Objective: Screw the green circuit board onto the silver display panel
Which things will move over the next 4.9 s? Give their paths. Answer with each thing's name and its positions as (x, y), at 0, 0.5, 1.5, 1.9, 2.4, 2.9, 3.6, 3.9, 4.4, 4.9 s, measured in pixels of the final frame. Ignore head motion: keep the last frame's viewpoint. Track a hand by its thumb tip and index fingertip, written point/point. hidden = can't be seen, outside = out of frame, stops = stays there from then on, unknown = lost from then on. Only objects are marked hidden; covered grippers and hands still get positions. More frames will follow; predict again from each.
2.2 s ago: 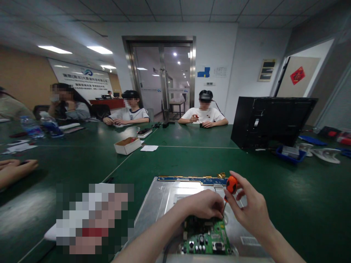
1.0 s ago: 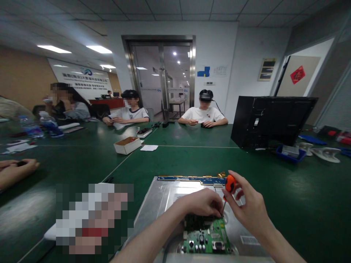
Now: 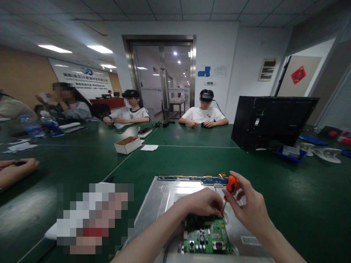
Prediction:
left hand: (221, 219)/(221, 219) (221, 220)/(221, 218) (221, 221)/(221, 219) (220, 220)/(222, 220) (221, 220)/(222, 218) (220, 220)/(222, 219) (218, 218)/(222, 218) (220, 220)/(222, 218) (220, 219)/(223, 219) (218, 211)/(220, 207)
right hand: (227, 190)/(228, 174) (230, 187)/(229, 169) (228, 189)/(227, 172) (228, 188)/(225, 172) (227, 189)/(229, 176) (226, 190)/(228, 176) (227, 190)/(229, 175) (227, 190)/(229, 176) (226, 190)/(228, 176) (233, 189)/(239, 174)

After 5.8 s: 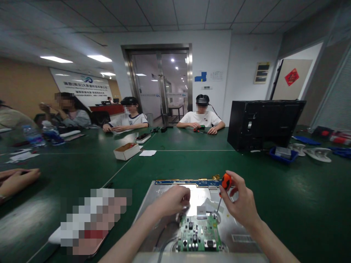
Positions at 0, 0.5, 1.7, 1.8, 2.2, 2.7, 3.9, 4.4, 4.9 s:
orange and black screwdriver: (225, 186) (235, 190) (240, 206) (240, 209) (235, 213) (230, 216) (230, 220) stops
left hand: (184, 203)/(187, 206) (216, 245)/(219, 244) (227, 248)/(220, 246) (226, 251)/(219, 248) (220, 260)/(220, 249) (219, 252)/(222, 242) (223, 252)/(221, 243) stops
right hand: (222, 186)/(226, 174) (230, 189)/(235, 176) (236, 207)/(242, 191) (237, 212)/(242, 194) (232, 216)/(235, 197) (230, 218)/(231, 200) (229, 225)/(228, 205) (230, 222)/(230, 206) (230, 221)/(229, 205)

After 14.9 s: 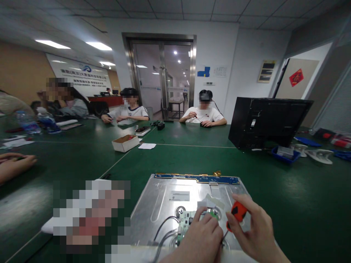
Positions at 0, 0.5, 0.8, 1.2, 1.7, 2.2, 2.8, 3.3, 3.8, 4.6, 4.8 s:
right hand: (232, 212)/(230, 201) (236, 219)/(232, 197) (236, 214)/(232, 198) (231, 212)/(229, 200) (236, 218)/(231, 197) (233, 212)/(230, 201) (235, 219)/(231, 198) (233, 215)/(230, 199) (234, 219)/(231, 198) (232, 213)/(231, 201) (231, 215)/(229, 201)

